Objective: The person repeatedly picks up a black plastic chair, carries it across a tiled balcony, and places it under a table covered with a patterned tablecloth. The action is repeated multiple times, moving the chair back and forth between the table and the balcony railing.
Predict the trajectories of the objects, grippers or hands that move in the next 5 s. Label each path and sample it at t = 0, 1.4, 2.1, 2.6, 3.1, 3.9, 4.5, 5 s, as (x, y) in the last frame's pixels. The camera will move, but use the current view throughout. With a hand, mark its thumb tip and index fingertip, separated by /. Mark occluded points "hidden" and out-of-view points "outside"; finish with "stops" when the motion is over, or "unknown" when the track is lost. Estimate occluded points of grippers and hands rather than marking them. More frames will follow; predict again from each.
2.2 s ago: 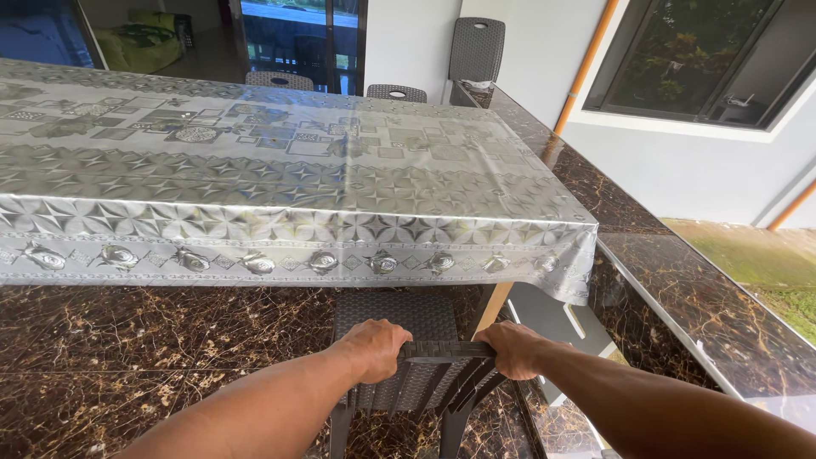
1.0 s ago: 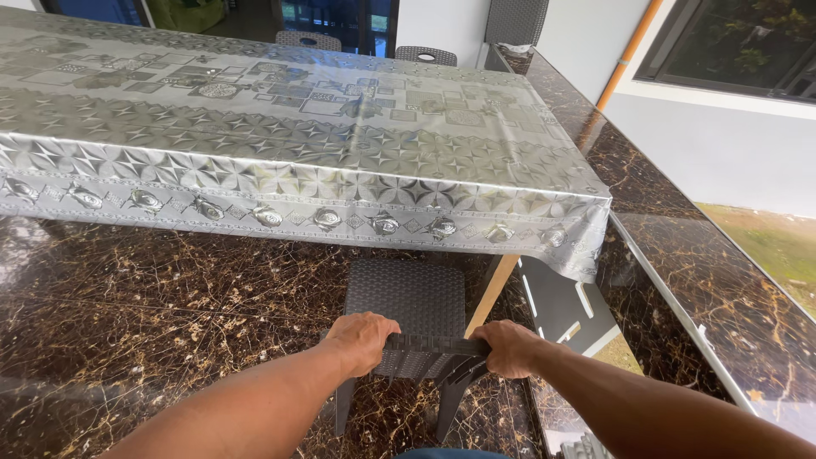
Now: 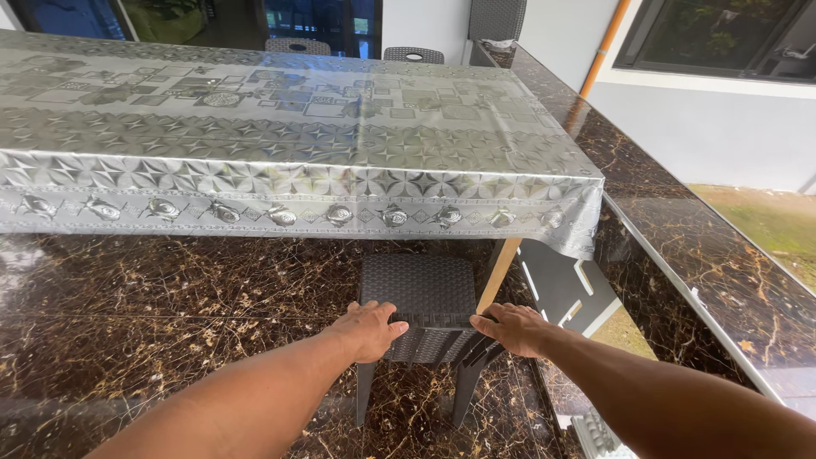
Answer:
left hand: (404, 324)/(390, 308) (391, 331)/(391, 304) (418, 306)/(403, 271) (315, 268)/(298, 229) outside outside outside outside
right hand: (473, 319)/(484, 317) (474, 330)/(484, 326) (471, 304)/(484, 272) (368, 254)/(385, 213) (48, 307)/(75, 253) outside outside outside

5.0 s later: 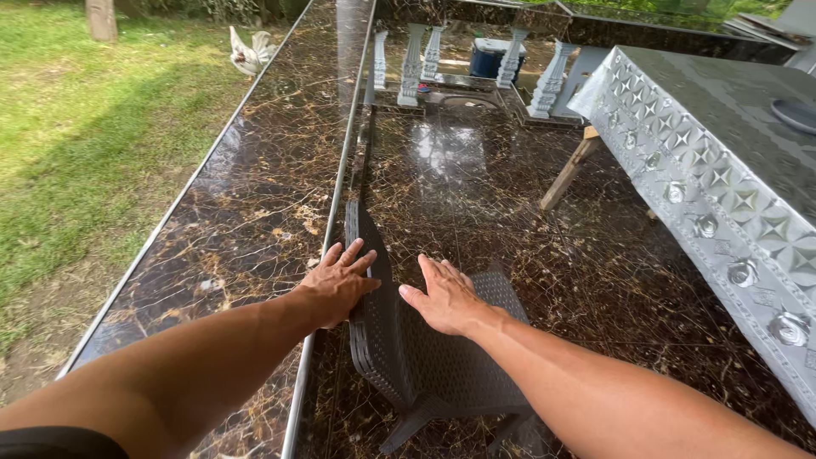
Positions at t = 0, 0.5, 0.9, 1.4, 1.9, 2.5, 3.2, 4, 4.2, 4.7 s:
black plastic chair: (427, 363) (423, 337) (444, 317) (444, 318) (445, 319) (460, 334) (497, 366) (512, 380) (517, 391) (529, 389)
left hand: (335, 307)/(379, 286) (346, 276)/(378, 258) (364, 296)/(394, 268) (371, 289)/(389, 255) (373, 290)/(390, 256) (410, 328)/(417, 284) (487, 395)/(471, 354) (492, 333)/(466, 342) (484, 341)/(460, 339) (485, 314)/(477, 320)
right hand: (404, 287)/(426, 254) (358, 297)/(392, 275) (362, 316)/(393, 289) (366, 323)/(383, 285) (386, 334)/(408, 288) (439, 384)/(445, 322) (531, 457)/(509, 393) (595, 434)/(594, 432) outside outside

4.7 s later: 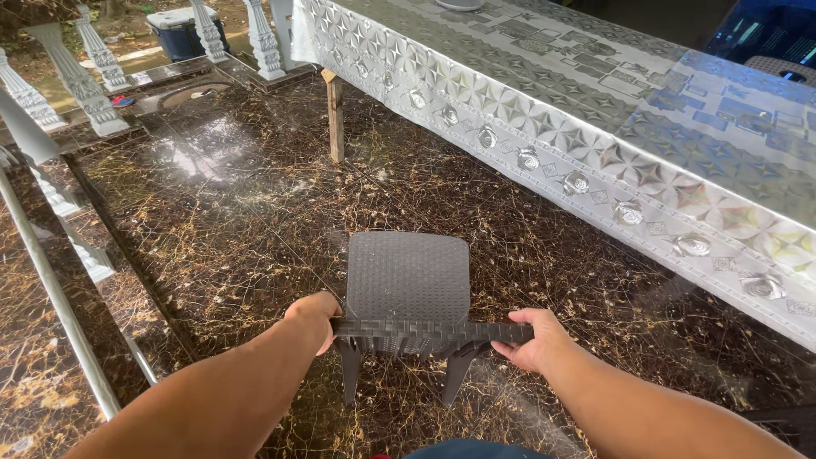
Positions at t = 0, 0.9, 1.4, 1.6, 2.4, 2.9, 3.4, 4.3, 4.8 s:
black plastic chair: (408, 324) (414, 312) (417, 315) (432, 317) (463, 331) (470, 334) (494, 341) (505, 356) (530, 362)
left hand: (332, 301)/(330, 310) (370, 302)/(372, 304) (376, 301)/(378, 310) (391, 300)/(392, 310) (422, 298)/(424, 315) (436, 309)/(439, 321) (464, 311)/(467, 323) (449, 321)/(457, 334) (477, 322)/(482, 332)
right hand: (514, 313)/(513, 325) (513, 297)/(513, 308) (522, 305)/(523, 317) (541, 313)/(542, 325) (579, 334)/(575, 346) (578, 342)/(575, 353) (610, 356)/(601, 367) (616, 368)/(608, 377) (647, 378)/(634, 385)

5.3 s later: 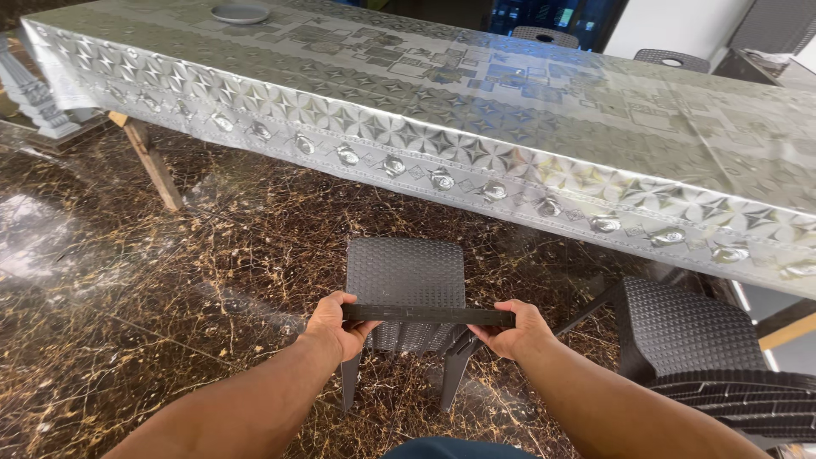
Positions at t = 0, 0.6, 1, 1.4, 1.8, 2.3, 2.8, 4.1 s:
black plastic chair: (407, 319) (426, 312) (444, 310) (452, 301) (453, 289) (457, 284) (462, 282) (467, 287)
left hand: (351, 295)/(361, 304) (375, 284)/(385, 293) (394, 279)/(400, 290) (406, 269)/(412, 280) (413, 256)/(417, 268) (429, 256)/(433, 269) (422, 245)/(430, 262) (421, 248)/(427, 261)
right hand: (501, 302)/(496, 315) (522, 305)/(515, 316) (538, 308)/(534, 318) (548, 305)/(541, 316) (548, 298)/(545, 309) (559, 298)/(555, 312) (560, 293)/(553, 306) (562, 294)/(551, 301)

